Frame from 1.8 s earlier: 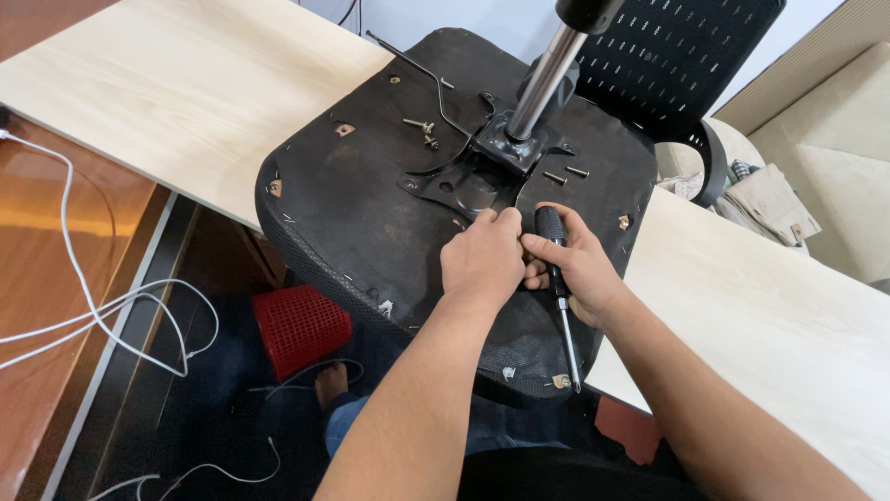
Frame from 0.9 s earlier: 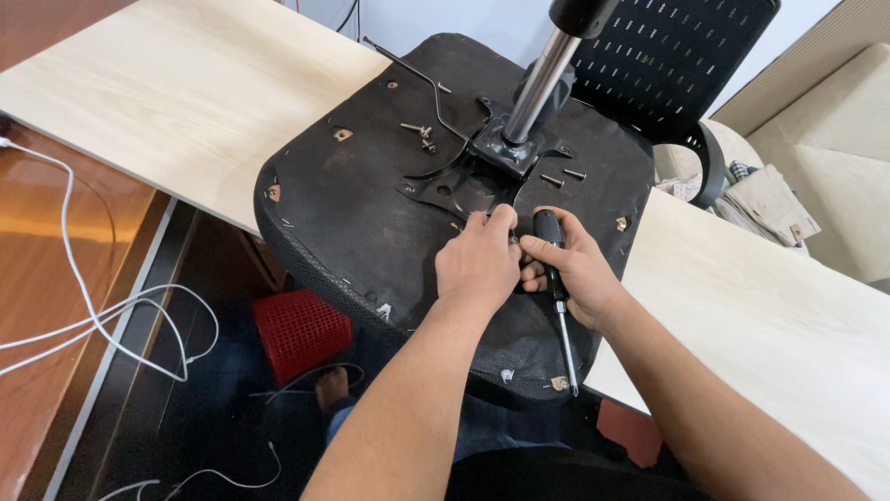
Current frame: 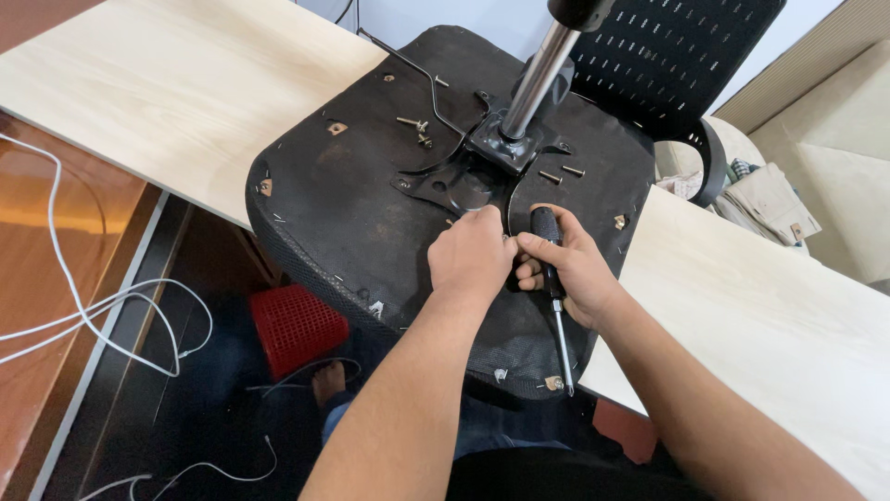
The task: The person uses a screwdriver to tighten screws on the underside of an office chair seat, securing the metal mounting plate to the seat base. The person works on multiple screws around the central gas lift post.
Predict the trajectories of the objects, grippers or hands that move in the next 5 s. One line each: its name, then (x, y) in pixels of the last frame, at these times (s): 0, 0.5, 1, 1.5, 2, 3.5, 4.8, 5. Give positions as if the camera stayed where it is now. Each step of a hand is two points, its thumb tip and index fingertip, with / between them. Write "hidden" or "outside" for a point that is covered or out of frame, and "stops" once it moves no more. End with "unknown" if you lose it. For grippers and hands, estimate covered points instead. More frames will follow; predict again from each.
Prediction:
left hand: (515, 240)/(491, 232) (509, 240)/(495, 240) (506, 235)/(502, 229) (525, 241)/(503, 239) (520, 248)/(506, 246) (506, 267)/(519, 248) (412, 229)/(395, 213) (407, 232)/(384, 215)

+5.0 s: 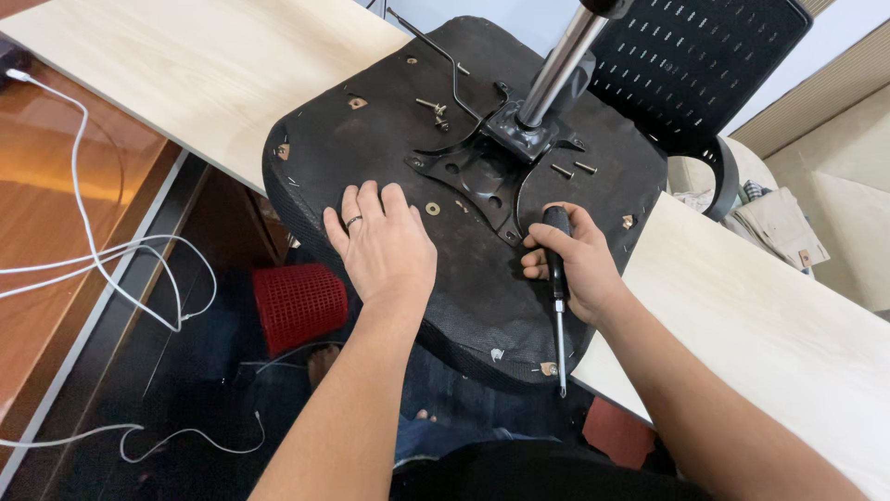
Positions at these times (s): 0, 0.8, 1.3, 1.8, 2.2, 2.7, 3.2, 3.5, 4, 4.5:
black-handled screwdriver: (559, 294) (558, 306) (558, 310) (558, 310) (558, 307) (564, 304) (622, 266) (633, 263) (592, 256) (573, 259)
black office chair: (487, 175) (487, 175) (487, 175) (487, 175) (487, 175) (487, 175) (487, 169) (486, 172) (483, 165) (463, 164)
left hand: (414, 214)/(392, 195) (436, 193)/(391, 178) (447, 213)/(426, 178) (431, 209)/(430, 192) (438, 221)/(434, 199) (443, 212)/(441, 197) (383, 218)/(291, 212) (391, 228)/(298, 232) (378, 207)/(287, 202) (468, 220)/(457, 176)
right hand: (538, 226)/(546, 209) (535, 238)/(544, 214) (541, 237)/(549, 222) (539, 236)/(548, 221) (540, 234)/(548, 219) (550, 228)/(558, 214) (693, 228)/(657, 230) (719, 242)/(676, 237) (672, 220)/(631, 223) (642, 214)/(616, 223)

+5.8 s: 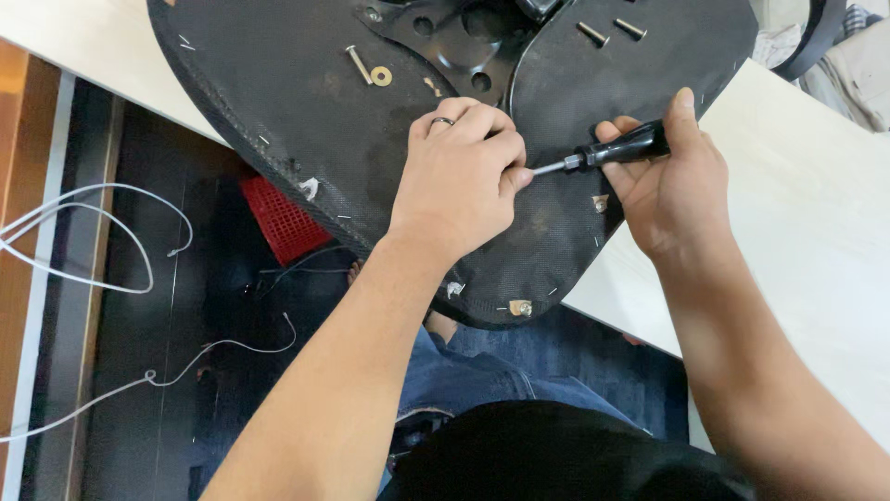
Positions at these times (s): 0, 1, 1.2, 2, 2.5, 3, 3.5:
black-handled screwdriver: (584, 159) (693, 160) (689, 158) (650, 124) (647, 118) (656, 118) (636, 87)
left hand: (525, 175)/(513, 171) (550, 215)/(557, 212) (555, 211)/(563, 205) (560, 202)/(557, 200) (563, 204)/(561, 198) (567, 202)/(563, 194) (567, 201)/(553, 200)
right hand: (695, 96)/(652, 114) (802, 89)/(820, 77) (772, 88)/(802, 73) (701, 52)/outside (719, 51)/outside (748, 48)/outside outside

